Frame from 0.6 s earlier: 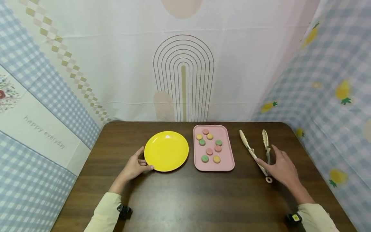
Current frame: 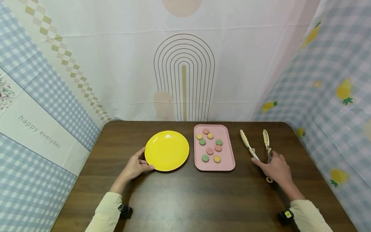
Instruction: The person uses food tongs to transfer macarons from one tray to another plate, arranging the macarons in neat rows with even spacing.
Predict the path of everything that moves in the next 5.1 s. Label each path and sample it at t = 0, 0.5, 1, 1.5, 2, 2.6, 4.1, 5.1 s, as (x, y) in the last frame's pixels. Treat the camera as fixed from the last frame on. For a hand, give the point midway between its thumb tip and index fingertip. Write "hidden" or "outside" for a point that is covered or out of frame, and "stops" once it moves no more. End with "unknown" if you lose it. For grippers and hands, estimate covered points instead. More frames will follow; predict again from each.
cream and steel tongs: (261, 153) (260, 153) (263, 151) (266, 151) (264, 154) (250, 160) (238, 157) (192, 140)
yellow macaron: (217, 159) (217, 159) (217, 159) (217, 159) (217, 159) (217, 159) (212, 150) (172, 137)
right hand: (263, 155) (262, 159) (269, 155) (274, 157) (272, 160) (258, 166) (247, 162) (203, 145)

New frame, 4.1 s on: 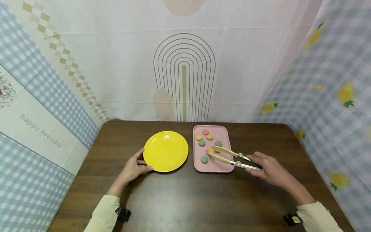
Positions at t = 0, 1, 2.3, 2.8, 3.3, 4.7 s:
cream and steel tongs: (238, 159) (192, 141) (184, 143) (204, 147) (226, 156) (230, 165)
yellow macaron: (211, 151) (171, 137) (157, 143) stops
right hand: (246, 164) (203, 146) (191, 146) (212, 151) (234, 160) (238, 169)

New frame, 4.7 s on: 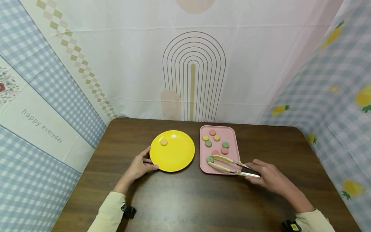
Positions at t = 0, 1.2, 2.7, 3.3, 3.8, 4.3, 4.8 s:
cream and steel tongs: (238, 168) (203, 141) (210, 145) (242, 149) (251, 157) (250, 160) (249, 161)
green macaron: (210, 160) (179, 135) (173, 143) stops
right hand: (246, 171) (211, 145) (217, 149) (251, 155) (259, 162) (259, 166) (258, 166)

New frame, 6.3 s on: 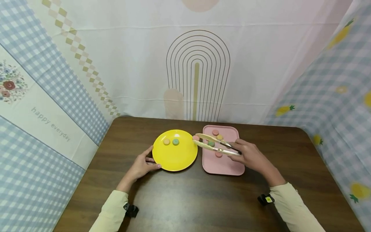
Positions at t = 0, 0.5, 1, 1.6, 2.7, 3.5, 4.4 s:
cream and steel tongs: (220, 146) (208, 145) (205, 145) (219, 144) (244, 163) (245, 163) (208, 148)
pink macaron: (196, 138) (186, 139) (184, 141) stops
pink macaron: (219, 154) (219, 154) (219, 154) (219, 154) (219, 154) (218, 152) (183, 142)
right hand: (229, 150) (216, 149) (213, 150) (228, 149) (253, 169) (253, 168) (217, 153)

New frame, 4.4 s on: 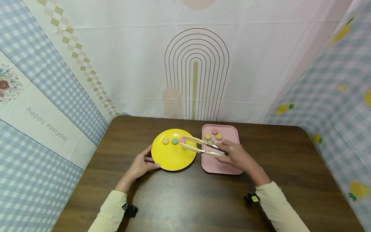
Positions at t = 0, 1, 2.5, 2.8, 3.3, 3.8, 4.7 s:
cream and steel tongs: (208, 147) (188, 152) (253, 151) (253, 153) (253, 152) (236, 147) (199, 150)
pink macaron: (182, 141) (166, 148) stops
green macaron: (228, 144) (228, 144) (228, 144) (228, 144) (228, 141) (209, 137) (176, 145)
right hand: (216, 152) (197, 155) (263, 157) (262, 159) (261, 158) (244, 153) (208, 154)

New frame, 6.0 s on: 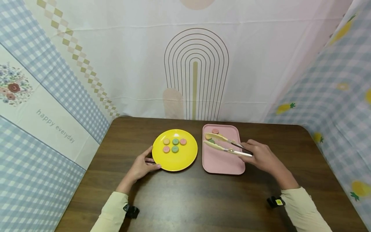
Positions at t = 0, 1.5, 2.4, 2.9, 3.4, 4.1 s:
cream and steel tongs: (231, 147) (234, 150) (212, 150) (207, 153) (213, 150) (237, 141)
green macaron: (212, 142) (210, 140) (187, 143) (183, 148) stops
right hand: (240, 151) (243, 156) (220, 154) (215, 156) (221, 155) (245, 146)

